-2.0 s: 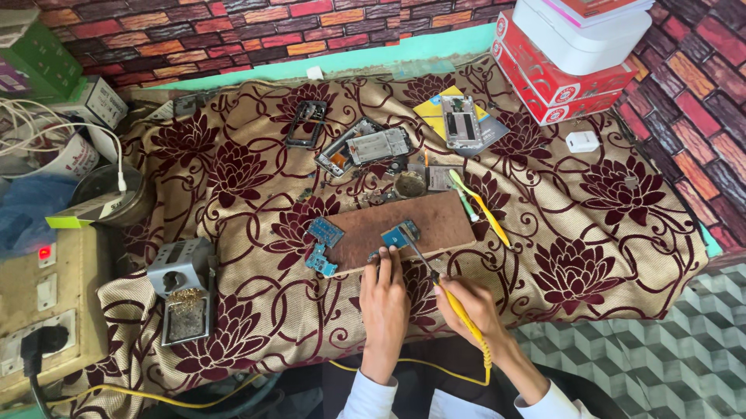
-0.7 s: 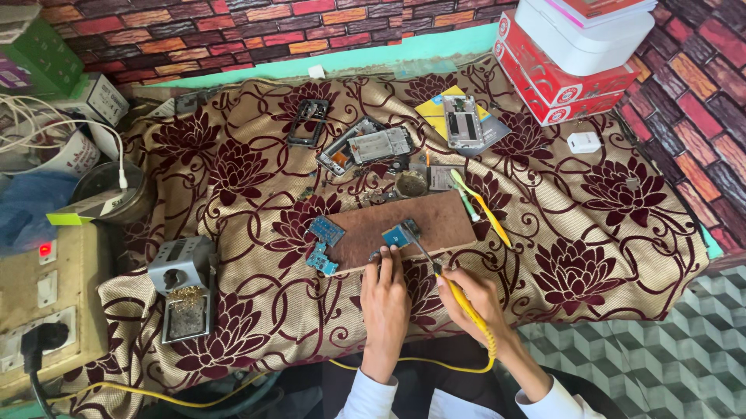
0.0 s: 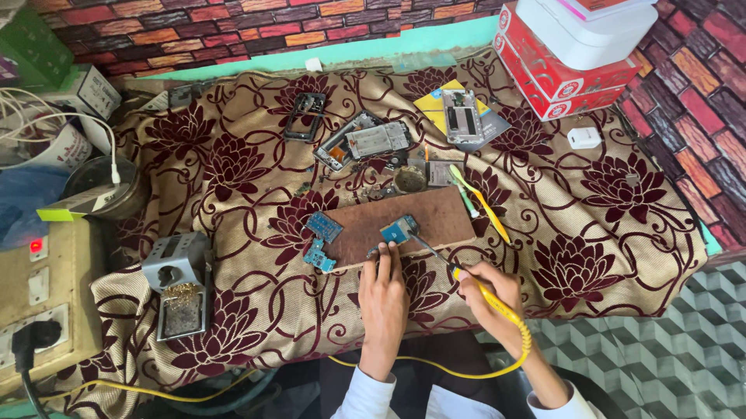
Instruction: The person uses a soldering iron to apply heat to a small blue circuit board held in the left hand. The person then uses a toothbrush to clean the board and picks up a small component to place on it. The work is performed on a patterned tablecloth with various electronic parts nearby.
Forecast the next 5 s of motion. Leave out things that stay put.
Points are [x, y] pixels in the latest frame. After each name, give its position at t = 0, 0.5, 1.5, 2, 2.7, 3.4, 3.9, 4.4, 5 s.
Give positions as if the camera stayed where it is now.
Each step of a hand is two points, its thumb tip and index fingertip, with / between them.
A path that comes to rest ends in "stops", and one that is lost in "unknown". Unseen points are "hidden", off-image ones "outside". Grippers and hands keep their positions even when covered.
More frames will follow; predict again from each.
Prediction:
yellow soldering iron: [473, 284] [470, 235] [469, 253] [476, 274] [464, 203] [457, 204] [446, 193] [465, 217] [467, 266]
right hand: [464, 278]/[464, 283] [453, 230]/[466, 239] [455, 248]/[459, 254] [468, 271]/[470, 275] [456, 196]/[455, 203] [448, 194]/[448, 202] [433, 185]/[440, 187] [453, 210]/[454, 217] [456, 258]/[455, 262]

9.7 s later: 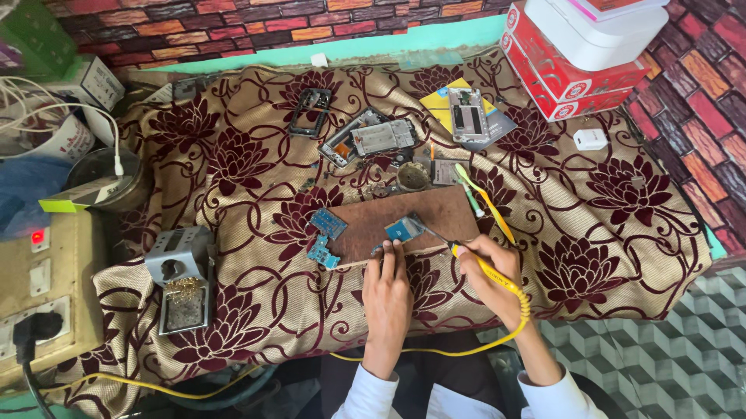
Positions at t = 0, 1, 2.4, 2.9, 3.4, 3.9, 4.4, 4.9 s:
yellow soldering iron: [472, 260] [467, 266] [453, 212] [437, 194] [467, 212] [489, 190] [468, 221] [446, 194]
right hand: [462, 253]/[463, 260] [451, 262]/[454, 260] [435, 209]/[448, 216] [416, 204]/[427, 199] [450, 212]/[460, 222] [471, 186]/[469, 189] [451, 220]/[463, 226] [427, 202]/[443, 198]

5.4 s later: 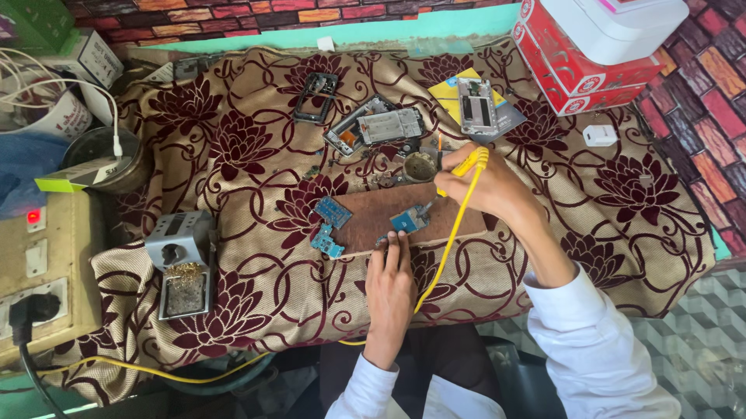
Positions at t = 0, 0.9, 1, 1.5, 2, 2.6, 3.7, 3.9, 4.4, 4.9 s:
yellow soldering iron: [455, 177] [509, 182] [509, 178] [432, 200] [224, 266] [173, 289] [170, 272] stops
blue circuit board with metal shield: [409, 220] [410, 222] [411, 221] [407, 220] [409, 222] [408, 219] [407, 230] [411, 227] [425, 244] [425, 245]
yellow toothbrush: [497, 200] [497, 200] [497, 200] [497, 200] [497, 200] [497, 200] [482, 193] [491, 181] stops
green and white screwdriver: [480, 196] [480, 196] [480, 196] [480, 196] [480, 196] [480, 196] [480, 196] [471, 193] [480, 190] [484, 176]
left hand: [400, 271]/[397, 231] [399, 271]/[397, 233] [399, 271]/[397, 232] [401, 271]/[399, 232] [402, 268]/[397, 232] [400, 265]/[398, 234] [393, 266]/[397, 244] [401, 254]/[401, 243] [399, 247]/[391, 232] [351, 314]/[339, 293]
right hand: [437, 181]/[456, 176] [493, 181]/[495, 175] [493, 176]/[494, 171] [412, 199]/[414, 191] [199, 273]/[205, 267] [179, 278]/[156, 273] [487, 215]/[488, 208] [481, 212]/[480, 203] [488, 205]/[489, 189] [493, 197]/[492, 194]

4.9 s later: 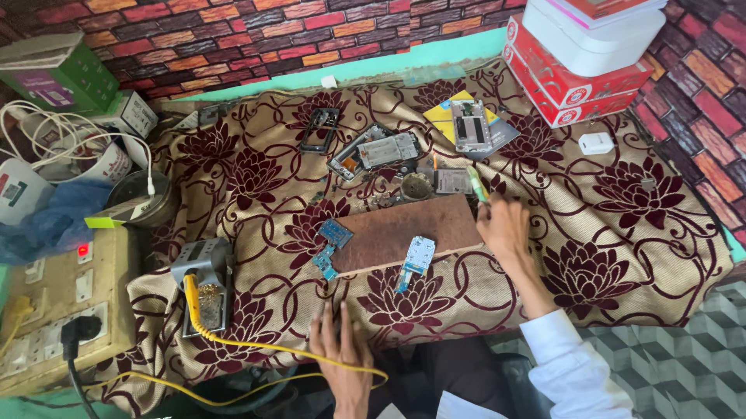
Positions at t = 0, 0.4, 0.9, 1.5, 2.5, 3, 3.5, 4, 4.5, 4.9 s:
blue circuit board with metal shield: [417, 257] [417, 257] [422, 251] [409, 232] [404, 229] [408, 232] [411, 235] stops
yellow toothbrush: [481, 190] [481, 190] [495, 205] [502, 201] [440, 249] [439, 248] [440, 248] [429, 246] [438, 242] [436, 240]
green and white screwdriver: [477, 187] [499, 194] [496, 210] [490, 228] stops
left hand: [354, 326]/[341, 304] [349, 356]/[341, 342] [404, 276]/[404, 250] [404, 246]/[382, 222] [406, 270]/[403, 255] [406, 272]/[405, 256] [407, 270]/[404, 239] [404, 268]/[405, 243] [406, 271]/[410, 269] [410, 271]/[413, 273]
right hand: [490, 208]/[490, 205] [506, 214]/[498, 200] [503, 222]/[501, 223] [531, 229]/[522, 215] [458, 287]/[462, 288] [458, 282]/[462, 279] [468, 286]/[451, 247] [444, 281]/[437, 245] [455, 272]/[448, 242] [456, 273]/[451, 254]

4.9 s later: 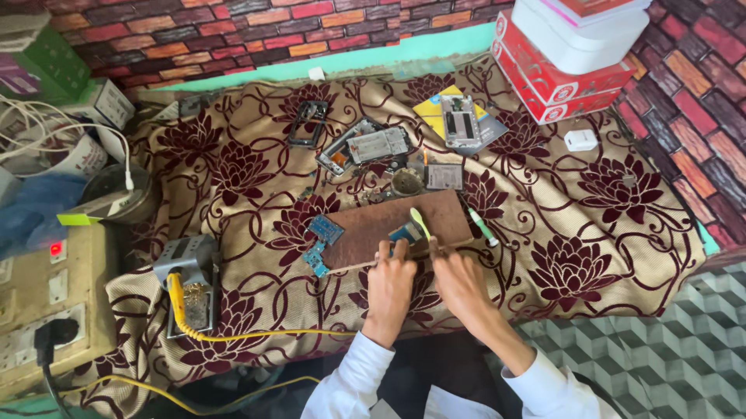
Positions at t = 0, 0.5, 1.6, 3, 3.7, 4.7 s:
blue circuit board with metal shield: [406, 234] [412, 235] [420, 228] [421, 231] [419, 236] [422, 237]
yellow toothbrush: [429, 237] [447, 246] [445, 289] [470, 235] [450, 241] [453, 236]
left hand: [403, 268]/[407, 270] [401, 269]/[402, 247] [413, 254]/[410, 219] [418, 257]/[417, 225] [422, 259]/[413, 224] [418, 262]/[417, 241]
right hand: [448, 270]/[443, 251] [468, 280]/[462, 263] [464, 314]/[450, 287] [503, 264]/[478, 239] [494, 270]/[457, 243] [490, 250]/[456, 228]

